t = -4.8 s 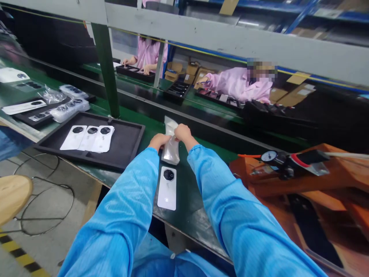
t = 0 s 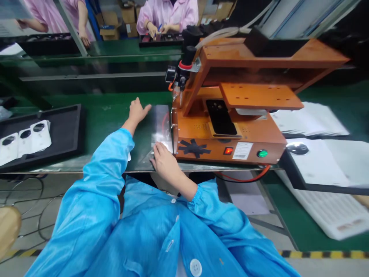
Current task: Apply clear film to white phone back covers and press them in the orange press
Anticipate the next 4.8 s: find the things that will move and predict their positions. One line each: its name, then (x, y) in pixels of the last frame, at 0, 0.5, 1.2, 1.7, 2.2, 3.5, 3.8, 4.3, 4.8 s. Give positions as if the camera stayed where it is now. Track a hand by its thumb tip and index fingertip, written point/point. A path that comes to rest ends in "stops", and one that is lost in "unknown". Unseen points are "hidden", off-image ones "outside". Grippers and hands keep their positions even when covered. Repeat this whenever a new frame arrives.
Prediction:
white phone back cover: (122, 146) (122, 146) (122, 146) (122, 146) (122, 146) (134, 157) stops
left hand: (153, 109)/(146, 102) (148, 175)/(148, 180) (152, 172)/(144, 177) (149, 167)/(144, 161) (147, 164)/(147, 162) (140, 173)/(135, 163) stops
right hand: (152, 159)/(154, 146) (156, 171)/(152, 169) (161, 186)/(154, 186) (161, 167)/(154, 159) (151, 163)/(147, 165) (125, 144)/(129, 146) stops

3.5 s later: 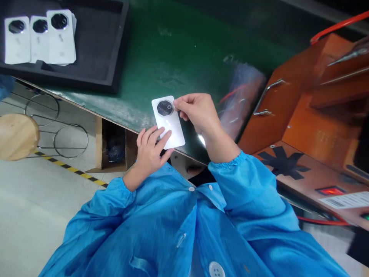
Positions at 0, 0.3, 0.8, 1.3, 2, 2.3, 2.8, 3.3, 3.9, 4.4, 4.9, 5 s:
white phone back cover: (168, 122) (169, 122) (169, 122) (168, 122) (166, 123) (163, 136) outside outside outside (340, 126) (319, 125) (319, 125)
white phone back cover: outside outside outside outside outside outside outside outside (240, 179) (236, 180) (239, 180) (240, 182)
left hand: (173, 148)/(171, 133) (173, 149)/(171, 133) (173, 149)/(170, 133) (173, 149)/(170, 132) (171, 150)/(168, 132) (144, 131)/(144, 113) outside outside (239, 172)/(217, 172) (235, 173)/(213, 173) (238, 174)/(216, 173) (239, 176)/(217, 175)
right hand: (171, 102)/(175, 107) (169, 100)/(173, 109) (170, 102)/(174, 109) (170, 103)/(171, 109) (174, 112)/(172, 104) (170, 160)/(164, 153) outside outside (347, 150)/(346, 134) unknown

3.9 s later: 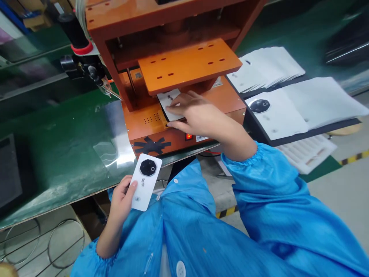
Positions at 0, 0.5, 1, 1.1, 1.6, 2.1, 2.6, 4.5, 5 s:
white phone back cover: (172, 104) (173, 105) (174, 107) (175, 107) (172, 104) (172, 102) (181, 124) stops
white phone back cover: (145, 182) (143, 185) (146, 182) (148, 183) (149, 188) (157, 190) (163, 166) hidden hidden
left hand: (138, 179)/(140, 185) (137, 182)/(139, 188) (140, 181)/(142, 186) (142, 181)/(144, 186) (142, 184)/(143, 193) (147, 187)/(147, 196) (155, 172)/(154, 176) (70, 179)/(78, 171) unknown

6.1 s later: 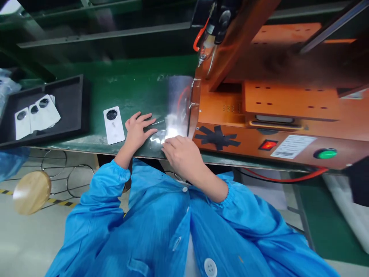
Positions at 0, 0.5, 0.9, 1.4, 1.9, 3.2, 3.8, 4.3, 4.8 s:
white phone back cover: (114, 125) (114, 125) (114, 125) (114, 125) (114, 125) (131, 138) stops
small clear film piece: hidden hidden hidden hidden hidden (136, 127) (128, 129) stops
left hand: (155, 128)/(156, 120) (152, 127)/(155, 128) (152, 128)/(157, 126) (158, 139)/(155, 126) (153, 132)/(157, 133) (146, 159)/(137, 145) stops
right hand: (161, 148)/(161, 146) (153, 125)/(153, 127) (151, 128)/(151, 129) (161, 121)/(162, 125) (152, 130)/(155, 133) (136, 122)/(138, 126) (130, 125)/(132, 129) stops

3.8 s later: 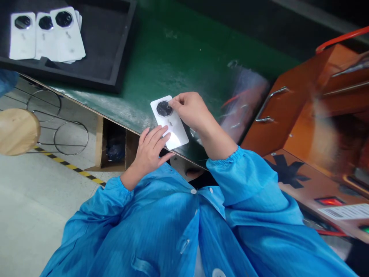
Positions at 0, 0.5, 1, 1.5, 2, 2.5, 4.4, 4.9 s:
white phone back cover: (368, 176) (368, 176) (368, 176) (368, 176) (368, 176) (368, 176) (233, 179) (240, 185)
white phone back cover: (170, 122) (169, 122) (169, 123) (168, 123) (167, 121) (146, 124) outside (348, 141)
left hand: (175, 153)/(172, 135) (175, 153)/(171, 135) (174, 153)/(172, 135) (173, 153)/(171, 134) (151, 141)/(154, 122) (140, 141)/(156, 134) (245, 189)/(227, 184) (245, 192)/(231, 189)
right hand: (170, 103)/(172, 110) (170, 103)/(171, 109) (170, 104)/(170, 109) (177, 110)/(177, 101) (179, 154)/(170, 147) (182, 167)/(192, 144) (368, 148)/outside outside

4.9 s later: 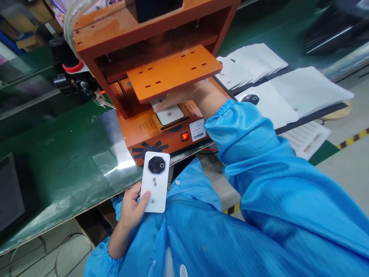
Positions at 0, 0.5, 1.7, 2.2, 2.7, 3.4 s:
white phone back cover: (155, 182) (174, 177) (227, 137) (221, 67) (213, 82) hidden
white phone back cover: (168, 111) hidden (171, 123) stops
left hand: (150, 189)/(153, 191) (162, 184)/(161, 189) (157, 179)/(159, 168) (127, 158)/(124, 150) (93, 169)/(98, 167) (113, 167)/(109, 161)

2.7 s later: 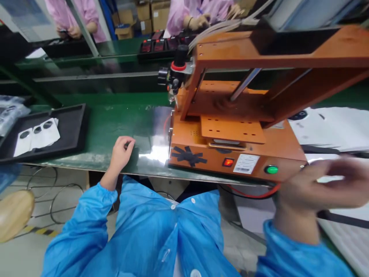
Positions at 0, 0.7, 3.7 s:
long clear film backing sheet: (160, 135) (159, 131) (148, 140)
white phone back cover: (50, 132) (50, 132) (31, 144)
left hand: (132, 142)/(134, 142) (143, 149)/(143, 143) (35, 140)/(38, 134)
right hand: (292, 170)/(293, 164) (146, 144)/(145, 144) (138, 166)/(147, 172)

